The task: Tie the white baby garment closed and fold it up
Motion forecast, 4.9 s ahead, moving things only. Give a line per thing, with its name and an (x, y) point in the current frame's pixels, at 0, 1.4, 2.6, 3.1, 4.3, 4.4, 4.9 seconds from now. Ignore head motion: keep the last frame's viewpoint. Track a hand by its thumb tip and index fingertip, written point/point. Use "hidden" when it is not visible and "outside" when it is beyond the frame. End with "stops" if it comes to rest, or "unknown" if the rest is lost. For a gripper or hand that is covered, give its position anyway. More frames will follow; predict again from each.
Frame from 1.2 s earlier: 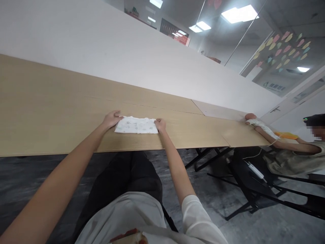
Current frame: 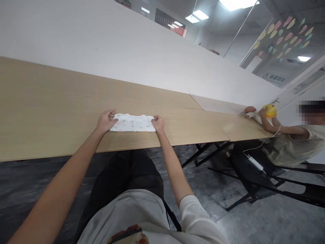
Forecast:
left hand: (117, 119)/(115, 110) (118, 118)/(117, 117) (107, 117)/(104, 116) (84, 114)/(76, 115) (129, 118)/(131, 118) (133, 117)/(134, 117) (138, 117)/(136, 118)
right hand: (153, 120)/(153, 117) (150, 119)/(150, 118) (155, 116)/(158, 114) (174, 118)/(171, 117) (158, 115)/(156, 112) (145, 116)/(144, 114) (140, 117)/(136, 116)

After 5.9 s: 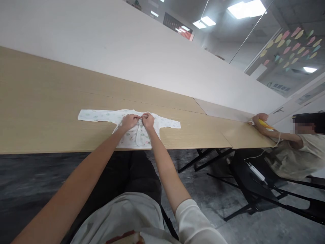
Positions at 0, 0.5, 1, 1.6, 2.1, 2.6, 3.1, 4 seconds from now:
left hand: (138, 118)/(140, 118) (140, 122)/(140, 123) (138, 122)/(139, 122) (141, 122)/(141, 122) (140, 122)/(141, 123) (138, 131)/(139, 132) (137, 131)/(138, 132) (133, 129)/(136, 130)
right hand: (143, 117)/(142, 115) (145, 118)/(143, 117) (142, 124)/(139, 121) (143, 122)/(142, 119) (145, 121)/(145, 117) (144, 132)/(140, 130) (141, 132)/(142, 128) (137, 129)/(141, 127)

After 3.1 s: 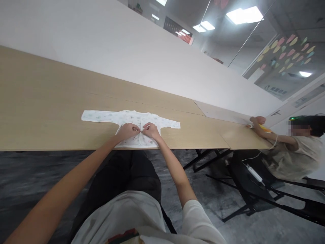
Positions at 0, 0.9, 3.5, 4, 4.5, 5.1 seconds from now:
left hand: (139, 131)/(140, 132) (134, 129)/(137, 130) (138, 126)/(140, 126) (138, 126)/(140, 126) (140, 118)/(142, 118) (137, 118)/(140, 116)

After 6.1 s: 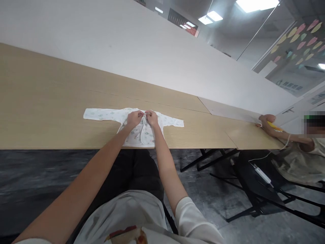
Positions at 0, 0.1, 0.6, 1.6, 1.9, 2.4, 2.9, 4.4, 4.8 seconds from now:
left hand: (141, 115)/(143, 115) (141, 115)/(143, 115) (141, 116)/(143, 115) (140, 119)/(142, 118) (140, 122)/(142, 121) (144, 122)/(145, 122) (143, 122)/(144, 123) (142, 122)/(142, 123) (141, 122)/(142, 120)
right hand: (147, 115)/(144, 113) (147, 116)/(144, 112) (146, 117)/(144, 113) (147, 118)/(142, 117) (143, 119)/(142, 119) (148, 122)/(145, 119) (147, 122)/(145, 119) (146, 122)/(147, 118) (147, 122)/(148, 117)

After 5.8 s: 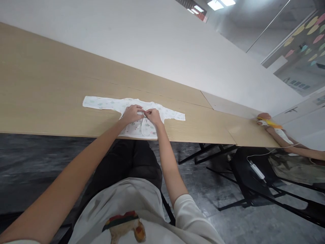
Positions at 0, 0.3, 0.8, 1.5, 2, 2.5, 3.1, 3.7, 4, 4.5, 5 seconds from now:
left hand: (143, 116)/(145, 113) (142, 115)/(143, 113) (142, 121)/(145, 122) (144, 120)/(144, 120) (144, 120)/(144, 121) (145, 120)/(144, 120) (144, 121)/(144, 122) (142, 122)/(142, 123) (142, 123)/(145, 120) (142, 123)/(145, 116) (142, 120)/(145, 115)
right hand: (145, 114)/(144, 115) (145, 111)/(145, 113) (142, 119)/(145, 119) (147, 121)/(145, 117) (144, 121)/(145, 117) (147, 122)/(145, 116) (145, 123)/(144, 117) (146, 123)/(146, 116) (146, 122)/(145, 117) (144, 122)/(145, 118) (142, 135)/(138, 133)

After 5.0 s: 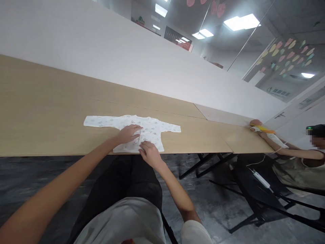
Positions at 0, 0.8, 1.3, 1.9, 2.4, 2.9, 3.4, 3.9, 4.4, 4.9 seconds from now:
white patterned baby garment: (141, 132) (139, 135) (139, 123) (137, 129) (136, 131) (136, 130) (137, 130) stops
left hand: (140, 135)/(143, 130) (120, 121)/(119, 119) (119, 105)/(119, 105) (96, 128)/(101, 127) (75, 124)/(78, 122) (74, 121)/(77, 120) (80, 127)/(80, 122) (79, 126)/(79, 122) (80, 126)/(79, 122) (107, 116)/(102, 110)
right hand: (140, 150)/(136, 147) (157, 121)/(156, 121) (164, 112)/(164, 113) (162, 136)/(163, 137) (181, 137)/(180, 135) (184, 133)/(181, 133) (157, 125)/(152, 123) (137, 132)/(132, 131) (131, 134)/(129, 131) (126, 131)/(127, 135)

